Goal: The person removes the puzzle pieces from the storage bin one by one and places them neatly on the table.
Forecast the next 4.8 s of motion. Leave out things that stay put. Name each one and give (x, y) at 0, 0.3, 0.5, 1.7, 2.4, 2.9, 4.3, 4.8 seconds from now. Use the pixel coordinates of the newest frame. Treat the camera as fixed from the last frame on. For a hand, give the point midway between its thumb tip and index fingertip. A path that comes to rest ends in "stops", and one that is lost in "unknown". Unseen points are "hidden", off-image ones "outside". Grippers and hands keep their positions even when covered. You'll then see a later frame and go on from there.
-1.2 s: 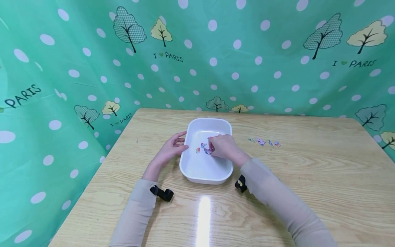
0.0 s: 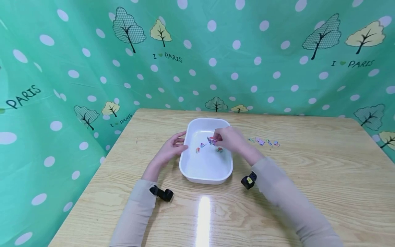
purple puzzle piece: (212, 141) (219, 137) (224, 133) (264, 131) (277, 137) (281, 140) (285, 144) (285, 145)
right hand: (213, 144) (222, 138) (226, 135) (267, 132) (280, 137) (284, 140) (288, 145) (288, 144)

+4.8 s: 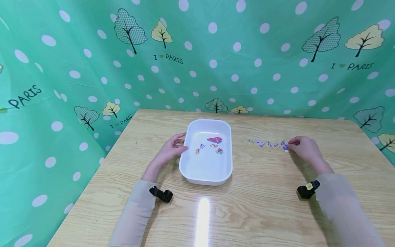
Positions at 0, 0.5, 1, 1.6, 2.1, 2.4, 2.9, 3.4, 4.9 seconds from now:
right hand: (288, 146) (278, 140) (264, 135) (244, 133) (224, 135) (215, 144) (213, 151) (217, 152) (217, 152)

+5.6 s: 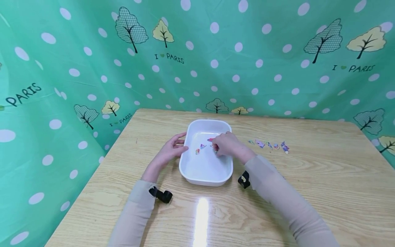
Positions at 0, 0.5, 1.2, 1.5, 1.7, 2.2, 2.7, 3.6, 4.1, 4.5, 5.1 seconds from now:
red and green puzzle piece: (217, 151) (216, 149) (231, 139) (243, 139) (247, 145) (251, 151) stops
right hand: (215, 155) (214, 152) (231, 140) (243, 141) (248, 146) (250, 151) (251, 151) (243, 141) (225, 137) (209, 141) (197, 153)

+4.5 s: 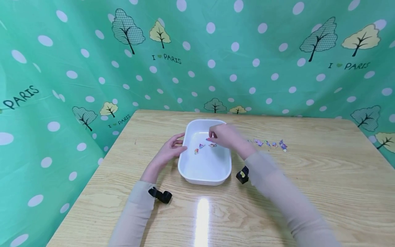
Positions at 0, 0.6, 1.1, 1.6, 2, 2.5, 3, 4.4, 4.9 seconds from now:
orange puzzle piece: (196, 151) (196, 151) (196, 151) (198, 153) (201, 151) (204, 149) (207, 147) (253, 142) (260, 149)
right hand: (208, 141) (195, 153) (193, 153) (197, 157) (200, 157) (200, 157) (204, 149) (253, 140) (260, 148)

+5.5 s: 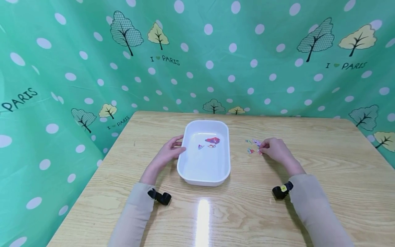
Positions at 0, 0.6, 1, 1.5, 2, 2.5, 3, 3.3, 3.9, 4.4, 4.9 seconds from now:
right hand: (260, 151) (249, 145) (235, 139) (219, 138) (209, 144) (207, 145) (208, 147) (209, 148) (211, 150) (209, 148) (211, 143)

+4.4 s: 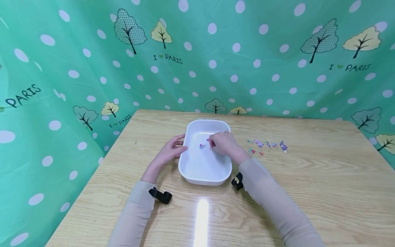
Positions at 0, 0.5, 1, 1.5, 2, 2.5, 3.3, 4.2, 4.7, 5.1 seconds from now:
small pink and white puzzle piece: (212, 146) (215, 141) (230, 132) (252, 134) (265, 145) (269, 152) hidden hidden (269, 152) (269, 152)
right hand: (211, 148) (213, 143) (229, 134) (251, 136) (265, 145) (270, 151) (262, 146) (226, 130) (210, 136) (210, 140)

